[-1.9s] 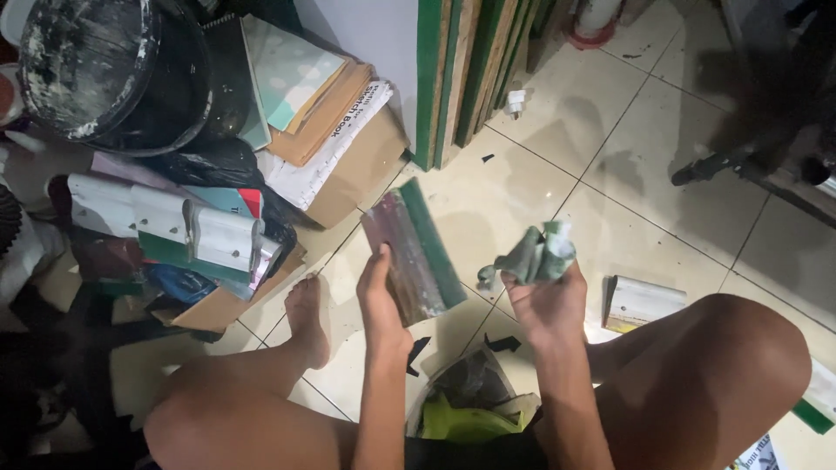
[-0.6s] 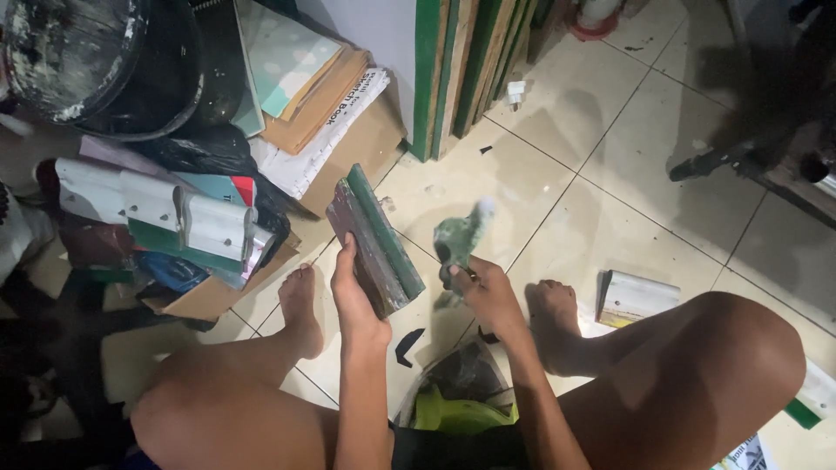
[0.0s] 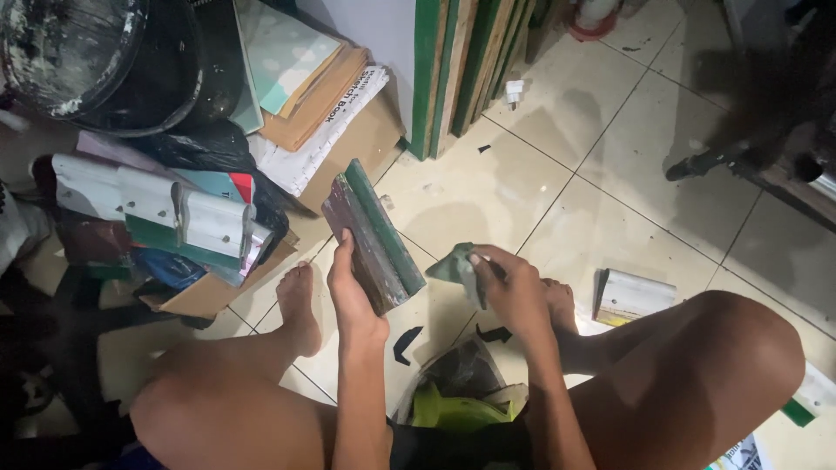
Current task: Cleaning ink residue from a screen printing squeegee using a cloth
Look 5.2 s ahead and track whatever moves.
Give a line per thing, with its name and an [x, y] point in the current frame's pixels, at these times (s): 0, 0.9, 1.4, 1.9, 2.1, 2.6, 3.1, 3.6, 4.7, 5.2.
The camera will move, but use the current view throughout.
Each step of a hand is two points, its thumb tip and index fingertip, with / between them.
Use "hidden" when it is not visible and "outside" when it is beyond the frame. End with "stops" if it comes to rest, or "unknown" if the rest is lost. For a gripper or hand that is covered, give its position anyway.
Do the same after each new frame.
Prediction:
wooden squeegee with green blade: [374, 238] [375, 236] [369, 237] [369, 234] [369, 234] [369, 235] [369, 235] [372, 236] [443, 276] [485, 302]
green ink-stained cloth: [460, 269] [468, 254] [464, 259] [466, 263] [460, 265] [463, 263] [470, 251] [470, 262] [506, 241] [548, 225]
left hand: [347, 215]/[360, 215] [343, 224]/[358, 223] [336, 227]/[352, 223] [336, 236]/[352, 234] [337, 235]/[352, 231] [338, 229]/[352, 226] [336, 229]/[349, 227] [338, 236]/[351, 234] [441, 241]/[443, 268] [479, 264]/[491, 280]
right hand: [475, 259]/[467, 254] [497, 250]/[498, 236] [465, 282]/[463, 235] [486, 258]/[477, 239] [480, 259]/[474, 250] [491, 251]/[486, 250] [493, 256]/[488, 248] [497, 253]/[495, 248] [542, 241]/[540, 235] [572, 237]/[571, 232]

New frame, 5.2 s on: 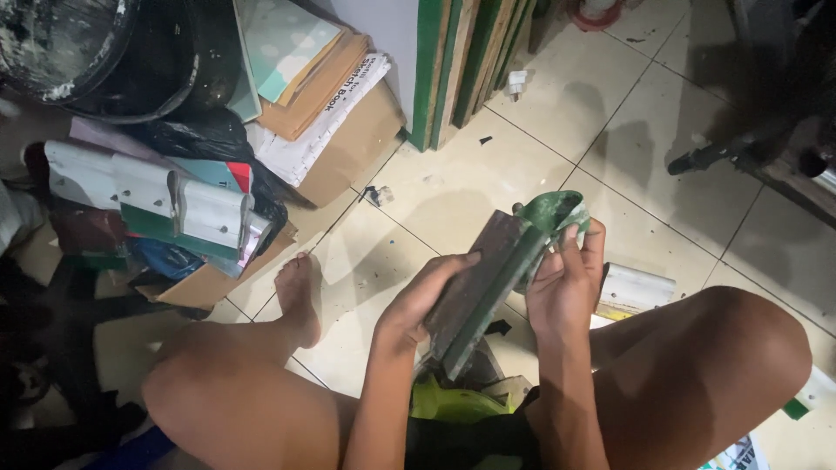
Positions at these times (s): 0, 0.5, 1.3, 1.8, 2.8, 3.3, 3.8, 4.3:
wooden squeegee with green blade: [486, 292] [503, 309] [412, 259] [412, 276] [439, 259] [461, 282] [426, 256] [441, 254]
green ink-stained cloth: [550, 215] [568, 218] [467, 236] [468, 257] [485, 248] [504, 274] [479, 243] [493, 235]
left hand: [480, 254]/[492, 270] [494, 275]/[500, 287] [413, 224]/[431, 247] [412, 238]/[421, 266] [419, 232]/[436, 250] [429, 246]/[431, 259] [404, 227]/[420, 251] [427, 230]/[440, 248]
right hand: [574, 227]/[573, 222] [591, 220]/[587, 220] [506, 298]/[491, 287] [457, 284]/[460, 262] [486, 259]/[484, 243] [475, 296]/[490, 239] [476, 240]/[480, 230] [490, 232]/[497, 231]

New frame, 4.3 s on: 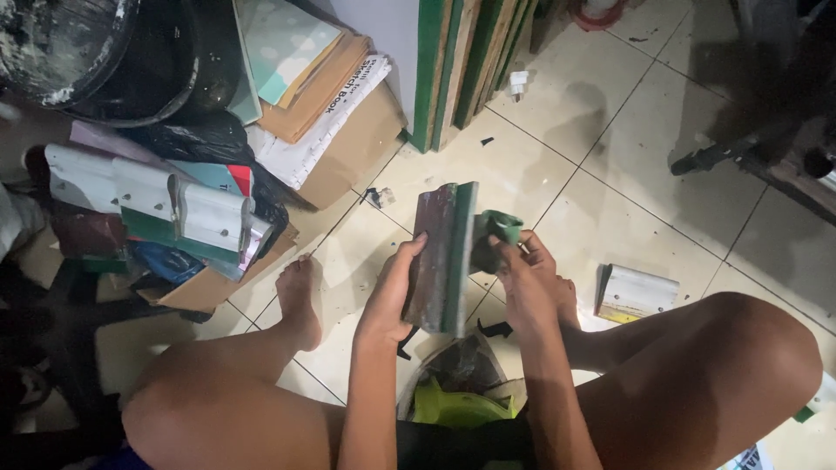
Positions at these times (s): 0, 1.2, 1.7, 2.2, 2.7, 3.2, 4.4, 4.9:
wooden squeegee with green blade: [441, 258] [425, 243] [417, 235] [403, 233] [395, 235] [390, 242] [409, 240] [426, 237]
green ink-stained cloth: [494, 239] [476, 236] [466, 246] [452, 256] [439, 246] [480, 244] [485, 232] [491, 230]
left hand: [428, 234]/[440, 252] [409, 225]/[439, 230] [396, 218]/[428, 226] [398, 224]/[419, 246] [387, 219]/[415, 233] [387, 224]/[408, 244] [390, 223]/[422, 219] [421, 223]/[417, 237]
right hand: [491, 236]/[498, 235] [471, 242]/[474, 228] [465, 250]/[473, 237] [444, 259]/[492, 242] [424, 282]/[459, 241] [467, 267]/[495, 230] [477, 249]/[493, 229] [498, 253]/[501, 210]

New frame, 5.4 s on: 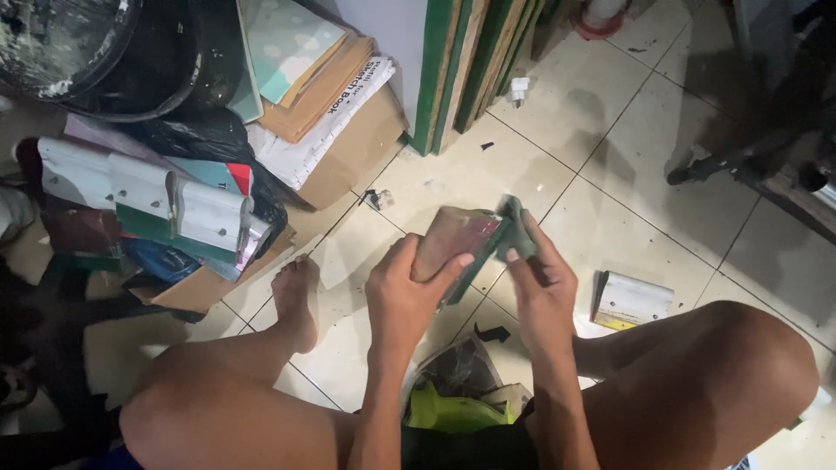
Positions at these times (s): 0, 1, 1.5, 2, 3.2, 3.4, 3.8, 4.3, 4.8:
wooden squeegee with green blade: [460, 251] [461, 253] [430, 234] [386, 232] [393, 233] [390, 229] [405, 229] [410, 237] [416, 235]
green ink-stained cloth: [515, 230] [499, 226] [507, 230] [475, 236] [471, 254] [480, 244] [503, 242] [476, 246] [488, 243]
left hand: [468, 255]/[425, 275] [463, 261]/[436, 255] [434, 242]/[407, 253] [374, 217]/[354, 213] [396, 231]/[387, 227] [390, 231]/[387, 224] [398, 231]/[378, 257] [403, 233]/[404, 229] [412, 238]/[409, 240]
right hand: [510, 258]/[521, 212] [503, 260]/[507, 213] [512, 251]/[528, 215] [484, 259]/[492, 218] [468, 276]/[472, 234] [487, 269]/[504, 231] [509, 267]/[530, 229] [478, 275]/[480, 230] [486, 270]/[502, 224]

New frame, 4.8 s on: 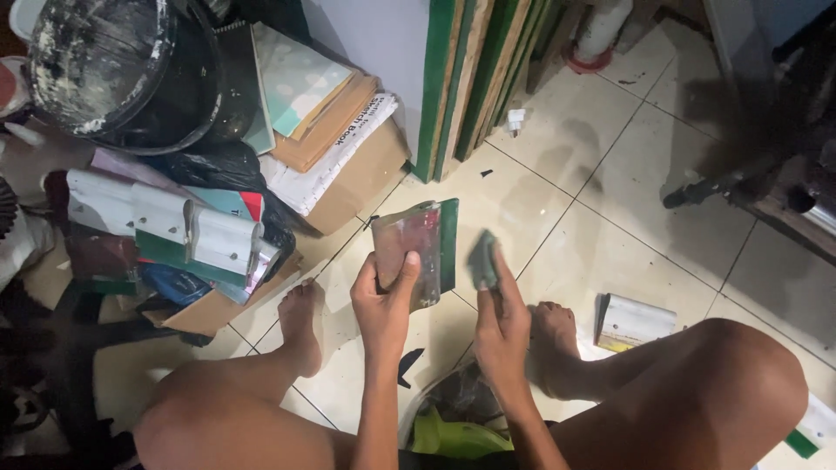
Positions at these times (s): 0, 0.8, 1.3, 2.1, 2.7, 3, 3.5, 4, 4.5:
wooden squeegee with green blade: [415, 253] [367, 257] [406, 282] [395, 181] [413, 209] [412, 214] [407, 219] [401, 205] [403, 198]
green ink-stained cloth: [483, 260] [458, 270] [504, 297] [479, 197] [468, 217] [476, 208] [463, 211] [463, 189] [462, 185]
left hand: [412, 255]/[410, 258] [344, 251]/[355, 248] [389, 271]/[391, 240] [377, 173]/[385, 170] [392, 195]/[391, 203] [388, 204]/[385, 213] [381, 208]/[378, 216] [376, 197]/[373, 208] [376, 192]/[372, 202]
right hand: [482, 285]/[496, 242] [468, 285]/[472, 252] [540, 295]/[519, 269] [483, 193]/[477, 182] [477, 229]/[462, 188] [499, 229]/[469, 187] [491, 215]/[462, 210] [469, 196]/[448, 201] [471, 195]/[451, 200]

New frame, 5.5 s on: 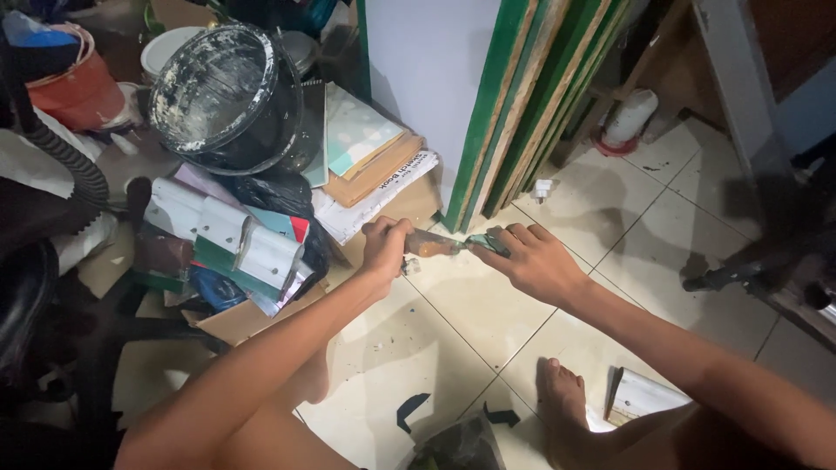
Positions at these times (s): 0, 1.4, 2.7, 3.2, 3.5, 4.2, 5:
wooden squeegee with green blade: [430, 244] [463, 256] [479, 265] [461, 254] [444, 249] stops
green ink-stained cloth: [486, 244] [492, 235] [514, 263] [503, 264] stops
left hand: [412, 228]/[396, 230] [430, 274]/[457, 271] [452, 287]/[469, 282] [460, 263]/[467, 251] [441, 243]/[443, 235] [442, 241]/[441, 233] [437, 243]/[436, 232]
right hand: [502, 255]/[483, 250] [515, 252]/[495, 225] [531, 266]/[505, 246] [509, 266]/[484, 245] [512, 265]/[491, 250] stops

